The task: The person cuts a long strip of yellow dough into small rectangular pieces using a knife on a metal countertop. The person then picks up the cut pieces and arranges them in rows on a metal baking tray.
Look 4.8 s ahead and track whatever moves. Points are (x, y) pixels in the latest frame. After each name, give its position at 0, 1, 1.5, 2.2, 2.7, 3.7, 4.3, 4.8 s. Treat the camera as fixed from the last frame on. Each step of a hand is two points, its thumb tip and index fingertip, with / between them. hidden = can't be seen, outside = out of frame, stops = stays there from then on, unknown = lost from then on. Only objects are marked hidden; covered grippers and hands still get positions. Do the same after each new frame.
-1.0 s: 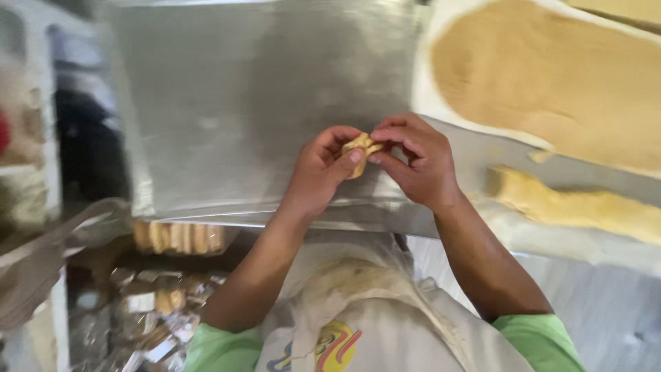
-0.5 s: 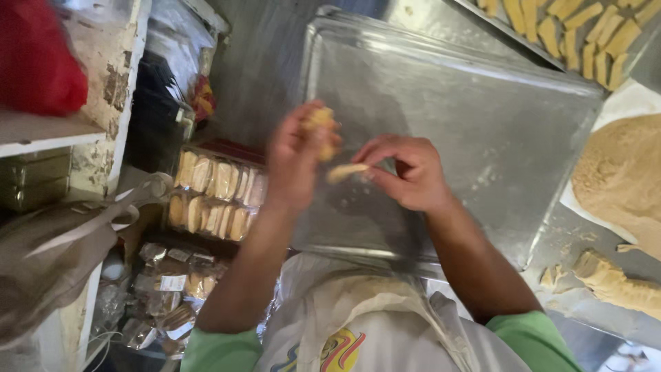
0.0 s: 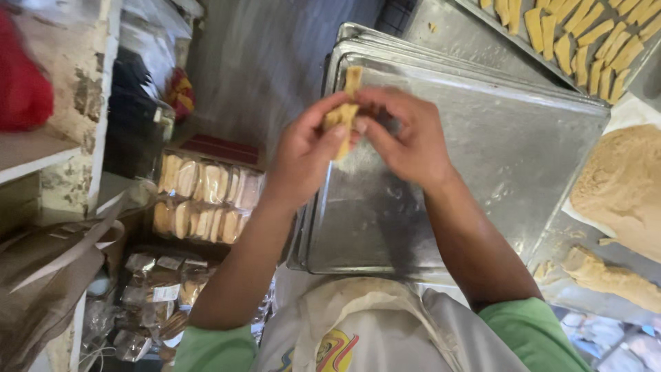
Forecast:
yellow dough piece: hidden (389, 118) (315, 85) stops
yellow dough piece: hidden hidden hidden (402, 143) hidden hidden hidden (338, 90)
bunch of yellow dough slices: (342, 126) (386, 143) (391, 141) hidden hidden hidden hidden hidden
bunch of yellow dough slices: hidden hidden hidden hidden hidden (569, 248) (529, 244) (392, 170)
left hand: (337, 128)/(341, 98) (386, 131)/(387, 106) (392, 136)/(398, 121) (403, 139)/(411, 111) (423, 105)/(417, 98) (537, 268)/(543, 247) (523, 245)/(517, 221) (398, 178)/(395, 152)
right hand: (362, 116)/(363, 94) (398, 125)/(399, 102) (401, 136)/(406, 120) (442, 109)/(449, 98) (471, 124)/(483, 113) (578, 257)/(564, 237) (543, 261)/(562, 247) (442, 202)/(444, 194)

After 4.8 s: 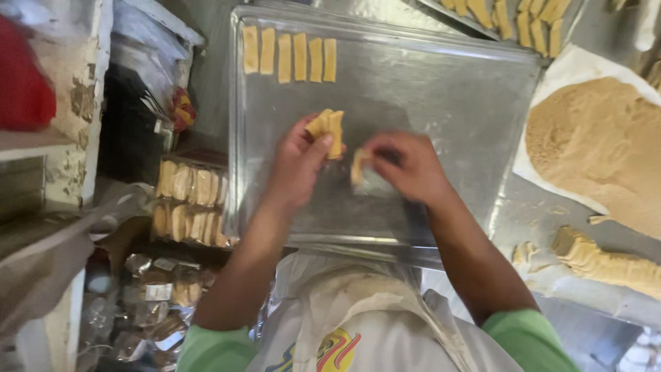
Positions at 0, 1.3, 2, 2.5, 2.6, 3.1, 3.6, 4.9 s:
yellow dough piece: (357, 167) (285, 53) stops
yellow dough piece: hidden (315, 96) (318, 57) stops
yellow dough piece: hidden hidden (315, 93) (334, 54) stops
yellow dough piece: hidden hidden hidden hidden hidden (363, 82) (352, 74) (352, 74)
yellow dough piece: hidden hidden hidden hidden hidden (346, 102) (368, 97) hidden
bunch of yellow dough slices: (328, 132) (292, 99) (307, 98) (322, 94) (327, 99) hidden hidden hidden
left hand: (332, 137)/(332, 118) (294, 96)/(304, 85) (304, 90)/(317, 78) (319, 90)/(328, 73) (328, 92)/(334, 77) (347, 103)/(355, 86) (364, 91)/(375, 66) (435, 261)/(444, 237)
right hand: (372, 157)/(372, 148) (324, 87)/(326, 81) (322, 89)/(322, 67) (339, 78)/(341, 51) (338, 83)/(340, 62) (362, 68)/(367, 49) (380, 74)/(378, 58) (499, 270)/(493, 236)

